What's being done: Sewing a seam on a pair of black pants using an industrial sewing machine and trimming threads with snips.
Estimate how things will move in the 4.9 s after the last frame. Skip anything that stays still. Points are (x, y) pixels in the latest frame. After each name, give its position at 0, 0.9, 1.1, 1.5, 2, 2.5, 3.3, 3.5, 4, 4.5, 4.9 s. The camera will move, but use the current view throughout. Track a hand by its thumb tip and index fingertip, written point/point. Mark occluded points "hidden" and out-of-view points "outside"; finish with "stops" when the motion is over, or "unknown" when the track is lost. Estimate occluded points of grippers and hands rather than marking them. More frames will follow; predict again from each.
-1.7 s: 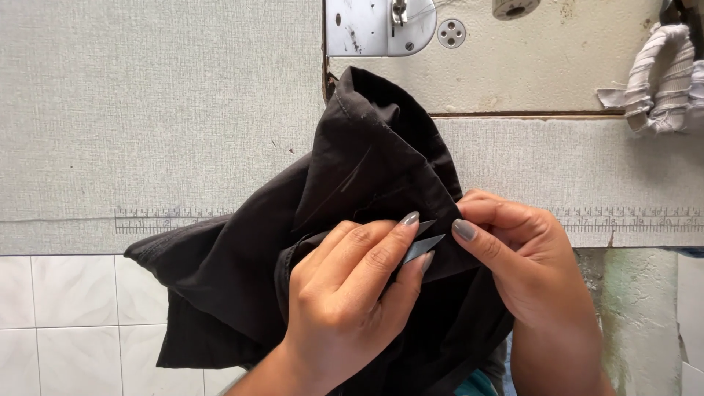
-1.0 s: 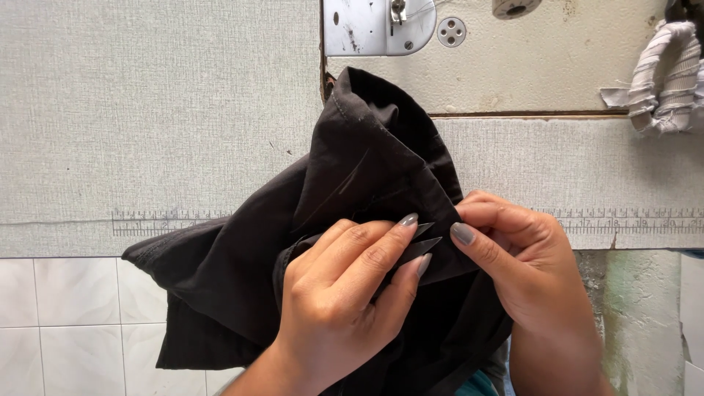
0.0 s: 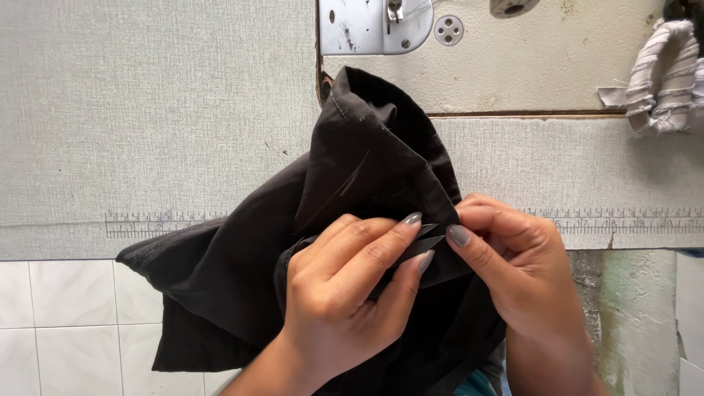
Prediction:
black pants: (315, 216) (307, 213) (316, 218) (319, 222) (323, 227) (321, 232) (326, 232) (320, 232) (320, 229) (320, 233) (317, 238)
black thread snips: (416, 244) (393, 238) (398, 249) (407, 251) (405, 254) (401, 263) (405, 277) (401, 271) (402, 265) (406, 272) (400, 267)
left hand: (420, 245)/(417, 225) (404, 254)/(394, 205) (410, 255)/(409, 245) (419, 260)/(418, 253) (419, 265)/(415, 259) (413, 270)/(415, 266) (420, 283)/(416, 285) (426, 274)/(420, 276) (421, 270)/(418, 276) (428, 276)/(425, 279) (425, 272)/(417, 276)
right hand: (450, 232)/(435, 229) (460, 237)/(445, 234) (460, 236)/(445, 226) (461, 235)/(447, 233) (452, 248)/(445, 243) (445, 271)/(447, 267) (447, 285)/(457, 289) (449, 281)/(458, 285) (457, 261)/(450, 259) (455, 282)/(460, 289) (452, 269)/(445, 260)

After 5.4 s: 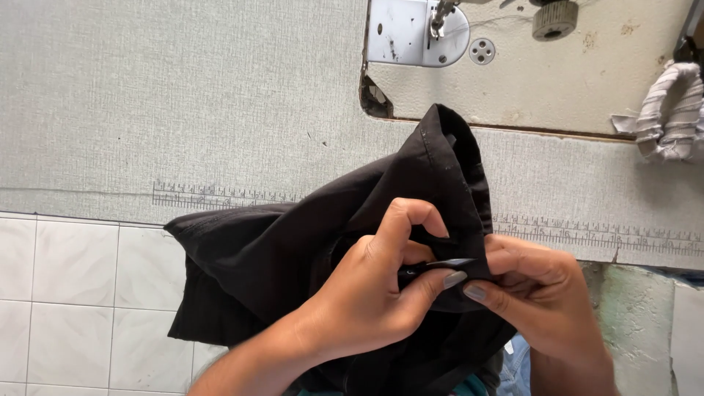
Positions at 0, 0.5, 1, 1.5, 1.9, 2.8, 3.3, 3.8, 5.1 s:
black pants: (347, 233) (345, 235) (342, 244) (345, 244) (348, 251) (348, 251) (342, 253) (336, 254) (282, 251)
black thread snips: (427, 266) (434, 272) (420, 280) (422, 283) (430, 287) (429, 283) (428, 287) (396, 327) (379, 217)
left hand: (447, 275)/(437, 235) (454, 279)/(439, 238) (442, 285)/(419, 253) (431, 299)/(430, 251) (442, 298)/(437, 243) (440, 294)/(433, 233) (437, 295)/(429, 242) (431, 337)/(402, 247) (405, 227)/(400, 199)
right hand: (466, 291)/(463, 281) (467, 286)/(469, 276) (457, 299)/(450, 284) (459, 290)/(457, 282) (465, 302)/(461, 293) (463, 293)/(461, 287) (471, 304)/(468, 293) (484, 281)/(484, 254) (428, 285)/(430, 289)

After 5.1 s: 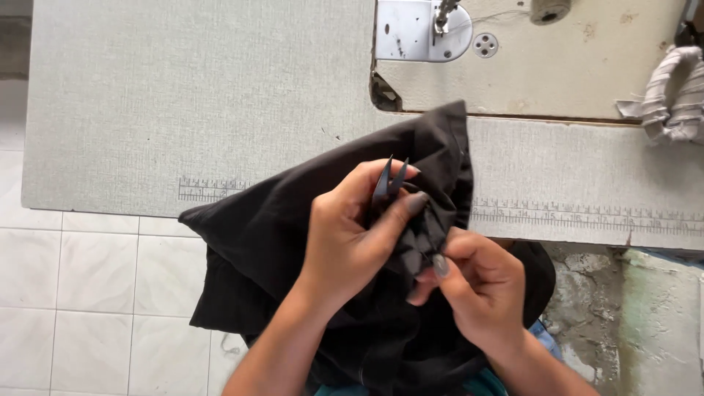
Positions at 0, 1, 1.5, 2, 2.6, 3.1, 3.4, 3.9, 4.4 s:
black pants: (297, 225) (297, 210) (299, 207) (304, 211) (324, 196) (341, 189) (321, 189) (339, 197) (335, 194)
black thread snips: (387, 189) (335, 244) (335, 237) (344, 245) (395, 259) (424, 213) (391, 189) (397, 227) (399, 229)
left hand: (413, 198)/(407, 171) (335, 254)/(327, 225) (340, 245)/(332, 232) (348, 252)/(340, 263) (405, 246)/(391, 241) (433, 215)/(436, 206) (404, 211)/(399, 177) (402, 236)/(386, 235) (408, 232)/(390, 237)
right hand: (437, 257)/(439, 262) (368, 236)/(371, 243) (357, 248)/(366, 241) (373, 249)/(373, 246) (423, 265)/(424, 270) (455, 248)/(464, 266) (438, 229)/(434, 239) (429, 231)/(435, 249) (425, 232)/(426, 245)

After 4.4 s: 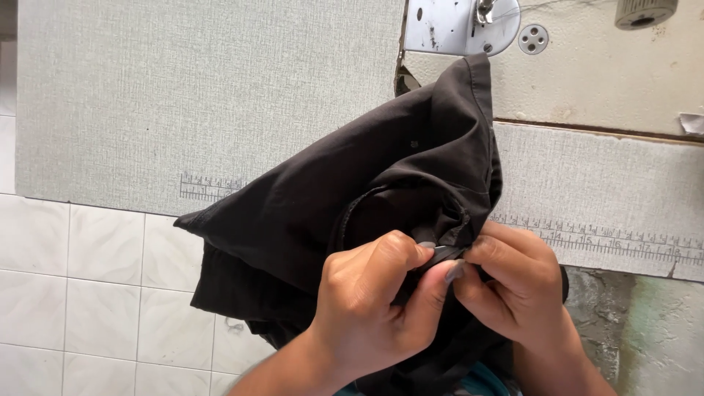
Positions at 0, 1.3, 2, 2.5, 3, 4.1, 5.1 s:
black pants: (357, 204) (394, 183) (414, 172) (379, 215) (378, 210) (381, 218) (351, 216)
black thread snips: (433, 257) (432, 293) (437, 256) (471, 264) (493, 281) (496, 289) (468, 274)
left hand: (444, 262)/(422, 264) (484, 263)/(460, 222) (451, 272)/(455, 220) (467, 281)/(452, 282) (504, 291)/(499, 237) (507, 298)/(491, 250) (483, 287)/(471, 228)
right hand: (457, 254)/(456, 268) (542, 251)/(541, 238) (515, 273)/(501, 230) (515, 278)/(508, 252) (517, 303)/(518, 280) (515, 313)/(510, 283) (499, 330)/(491, 278)

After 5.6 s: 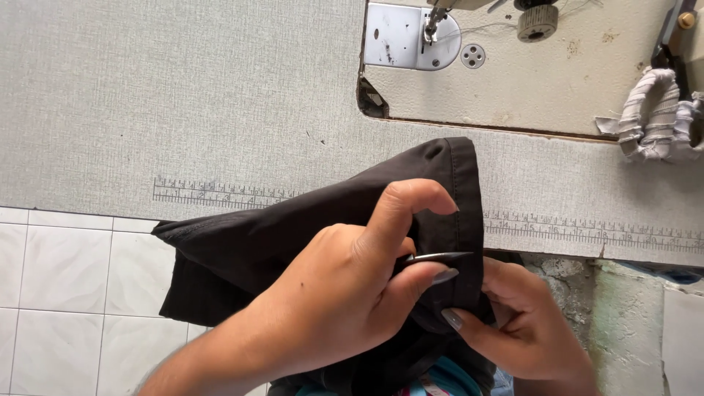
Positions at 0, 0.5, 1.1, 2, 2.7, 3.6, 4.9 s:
black pants: (330, 215) (351, 253) (303, 231) (319, 230) (343, 214) (341, 218) (334, 208)
black thread snips: (426, 257) (351, 117) (369, 274) (381, 254) (429, 265) (424, 260) (416, 263)
left hand: (439, 267)/(440, 205) (350, 138)/(351, 114) (417, 258)/(370, 259) (438, 258)/(399, 241) (430, 289)/(415, 251) (429, 280)/(411, 254) (427, 235)/(404, 245)
right hand: (449, 313)/(434, 265) (453, 312)/(465, 278) (454, 272)/(467, 262) (474, 278)/(455, 279) (470, 242)/(458, 246) (462, 247)/(451, 252) (458, 236)/(467, 251)

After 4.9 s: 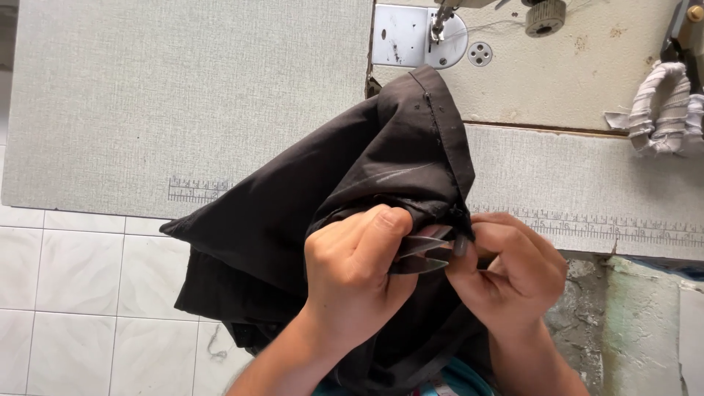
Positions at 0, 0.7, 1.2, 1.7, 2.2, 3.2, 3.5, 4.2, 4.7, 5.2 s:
black pants: (336, 204) (341, 210) (341, 212) (341, 211) (341, 211) (336, 204) (329, 185) (371, 190) (334, 232) (327, 235)
black thread snips: (416, 255) (400, 257) (411, 253) (423, 250) (426, 250) (421, 251) (396, 227) (385, 230) (410, 289) (418, 290)
left hand: (425, 227)/(404, 237) (407, 267)/(390, 230) (412, 267)/(396, 246) (423, 261)/(408, 239) (426, 262)/(417, 250) (409, 253)/(413, 242) (406, 225)/(410, 216) (390, 245)/(376, 214) (414, 304)/(393, 276) (402, 267)/(382, 313)
right hand: (458, 230)/(468, 244) (453, 240)/(434, 233) (449, 238)/(437, 242) (451, 241)/(445, 247) (459, 242)/(447, 231) (457, 246)/(490, 240) (459, 241)/(436, 230) (456, 290)/(432, 271) (449, 250)/(445, 244) (423, 260)/(428, 257)

